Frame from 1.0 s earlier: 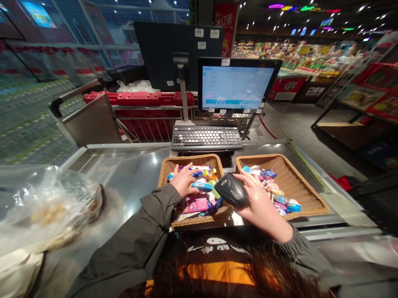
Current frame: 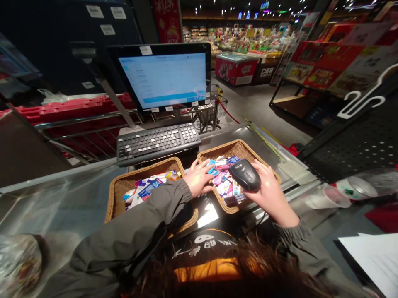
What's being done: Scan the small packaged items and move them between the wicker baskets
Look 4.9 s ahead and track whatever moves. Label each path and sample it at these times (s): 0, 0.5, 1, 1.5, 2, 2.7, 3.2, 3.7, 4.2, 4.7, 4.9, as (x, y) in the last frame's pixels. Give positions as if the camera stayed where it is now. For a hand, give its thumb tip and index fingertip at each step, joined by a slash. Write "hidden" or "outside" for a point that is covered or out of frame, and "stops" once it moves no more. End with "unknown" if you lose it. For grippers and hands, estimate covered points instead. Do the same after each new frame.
black barcode scanner: (245, 175) (271, 169) (275, 166) (257, 161) (200, 177) (187, 192) (187, 196) (187, 199) (191, 196) (205, 190) (231, 175)
yellow candy tube: hidden hidden hidden (214, 140) (159, 147) (149, 156) (145, 156) (147, 175) (158, 204) stops
left hand: (214, 190)/(213, 181) (239, 171)/(240, 171) (238, 160)/(238, 158) (196, 139)/(196, 143) (132, 158)/(137, 159) (120, 168)/(125, 169) (116, 170)/(122, 171) (121, 188)/(126, 189) (138, 207)/(142, 208) (150, 208)/(152, 201) (177, 194)/(176, 186)
right hand: (243, 188)/(243, 171) (268, 179)/(271, 163) (270, 177)/(276, 160) (248, 173)/(258, 150) (203, 192)/(196, 170) (190, 207)/(182, 187) (190, 211)/(182, 191) (191, 214)/(182, 196) (195, 211)/(187, 194) (210, 203)/(203, 185) (230, 189)/(229, 169)

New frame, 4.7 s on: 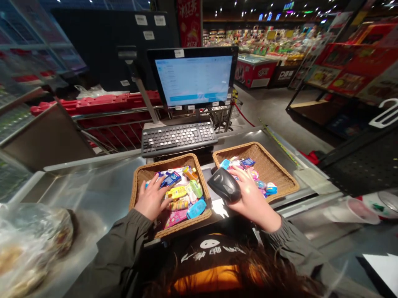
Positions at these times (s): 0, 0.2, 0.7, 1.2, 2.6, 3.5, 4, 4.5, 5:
black barcode scanner: (225, 185) (250, 174) (289, 171) (284, 169) (235, 170) (214, 172) (209, 168) (212, 170) (237, 170)
yellow candy tube: (177, 193) (176, 198) (176, 213) stops
flat pink and white candy box: (249, 187) (249, 187) (249, 187) (249, 187) (195, 124) (182, 133) (178, 162) (179, 187) (183, 199)
left hand: (169, 197)/(171, 191) (196, 186)/(195, 179) (252, 175)/(253, 169) (248, 172)/(248, 169) (181, 143)/(179, 134) (166, 151)/(164, 144) (166, 176)/(165, 173) (169, 198)/(168, 196) (173, 200)/(175, 192)
right hand: (229, 198)/(223, 180) (249, 187)/(249, 168) (282, 181)/(290, 164) (281, 180)/(283, 166) (231, 183)/(232, 159) (216, 186)/(210, 167) (212, 182)/(207, 165) (215, 184)/(211, 166) (237, 183)/(236, 166)

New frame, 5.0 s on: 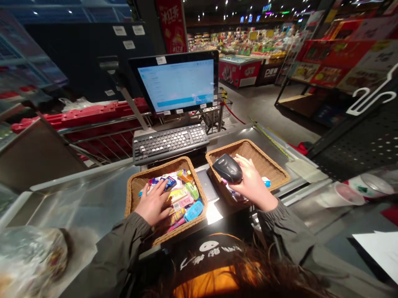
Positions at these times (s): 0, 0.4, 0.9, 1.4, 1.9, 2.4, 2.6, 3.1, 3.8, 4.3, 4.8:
black barcode scanner: (228, 168) (274, 150) (270, 143) (273, 141) (258, 136) (214, 144) (206, 148) (202, 155) (201, 165) (198, 172) (204, 172)
pink candy tube with green cap: hidden hidden hidden hidden (210, 134) (176, 137) (165, 141) (160, 143) (161, 152) (164, 169) (165, 173)
left hand: (168, 206)/(170, 197) (214, 177)/(214, 168) (228, 165)/(229, 163) (229, 149)/(227, 153) (198, 138)/(196, 136) (157, 148)/(155, 142) (148, 152)/(145, 146) (138, 156)/(136, 150) (144, 165)/(141, 161) (151, 175)/(150, 175) (152, 180)/(153, 174)
right hand: (229, 181)/(227, 165) (269, 160)/(276, 144) (268, 154)/(269, 139) (268, 151)/(272, 138) (254, 149)/(257, 132) (218, 157)/(210, 142) (212, 162)/(203, 148) (209, 168)/(198, 155) (209, 178)/(198, 167) (207, 184)/(196, 174) (212, 184)/(202, 173)

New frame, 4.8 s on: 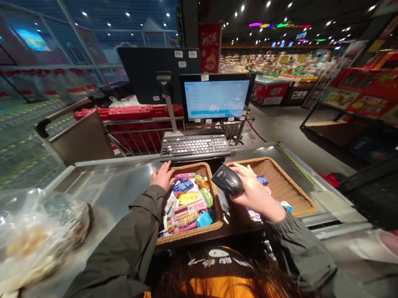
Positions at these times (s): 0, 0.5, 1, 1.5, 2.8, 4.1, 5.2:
black barcode scanner: (228, 180) (287, 170) (291, 169) (290, 165) (290, 166) (265, 159) (226, 178)
blue candy container: (237, 181) (237, 181) (237, 181) (237, 181) hidden (221, 136) (187, 152)
left hand: (174, 177)/(175, 172) (227, 176)/(226, 167) (247, 175)/(254, 176) (240, 179)/(244, 179) (252, 183)/(257, 182) (215, 140)/(215, 139) (181, 156)/(181, 155)
right hand: (234, 193)/(225, 181) (282, 180)/(287, 164) (285, 180)/(290, 164) (284, 175)/(289, 160) (285, 176)/(290, 160) (265, 172)/(261, 153) (231, 192)/(222, 174)

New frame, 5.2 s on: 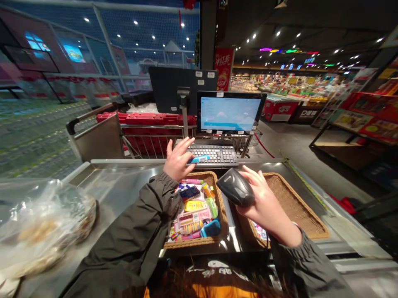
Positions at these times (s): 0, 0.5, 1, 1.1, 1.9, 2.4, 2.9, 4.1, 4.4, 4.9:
black barcode scanner: (236, 187) (218, 192) (217, 191) (224, 190) (310, 188) (309, 183) (310, 183) (258, 191) (249, 195) (241, 195)
blue candy container: (200, 159) (180, 179) (169, 185) stops
blue-green candy tube: hidden hidden hidden hidden hidden hidden hidden (215, 160) (208, 162) (200, 165)
left hand: (194, 162)/(194, 161) (176, 181)/(174, 182) (170, 183)/(166, 183) (170, 180)/(168, 180) (248, 193)/(245, 188) (262, 215)/(259, 200) (261, 194)/(260, 194) (201, 164)/(202, 162) (192, 166)/(192, 164) (186, 169)/(187, 168)
right hand: (241, 202)/(232, 183) (220, 205)/(214, 189) (220, 205)/(214, 189) (227, 203)/(221, 188) (303, 199)/(307, 181) (304, 194)/(307, 178) (306, 192)/(308, 178) (262, 204)/(255, 184) (253, 209)/(243, 187) (246, 210)/(238, 190)

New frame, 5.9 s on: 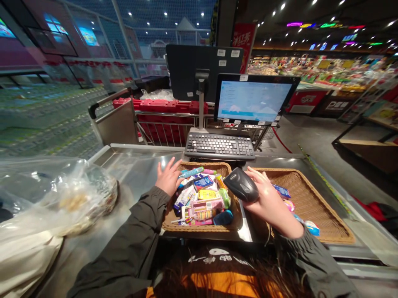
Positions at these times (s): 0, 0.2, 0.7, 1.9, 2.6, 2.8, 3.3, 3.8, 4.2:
black barcode scanner: (241, 185) (239, 185) (257, 184) (332, 183) (332, 184) (335, 185) (341, 186) (318, 179) (285, 180)
blue-green candy tube: (192, 172) (188, 179) (194, 180) (244, 174) (244, 174) (244, 174) (244, 174) hidden hidden
white candy tube with blue cap: hidden hidden hidden hidden hidden hidden (283, 173) (282, 150) (259, 148)
left hand: (182, 177)/(182, 177) (182, 183)/(180, 186) (193, 184)/(191, 182) (271, 183)/(269, 184) (272, 181)/(275, 182) (270, 181)/(272, 183) (275, 173)/(272, 172) (266, 153)/(263, 149) (244, 153)/(241, 148)
right hand: (245, 199)/(238, 183) (242, 199)/(236, 183) (257, 197)/(253, 180) (327, 193)/(331, 178) (325, 193)/(332, 177) (327, 194)/(333, 178) (332, 196)/(339, 181) (317, 192)/(314, 173) (288, 194)/(280, 175)

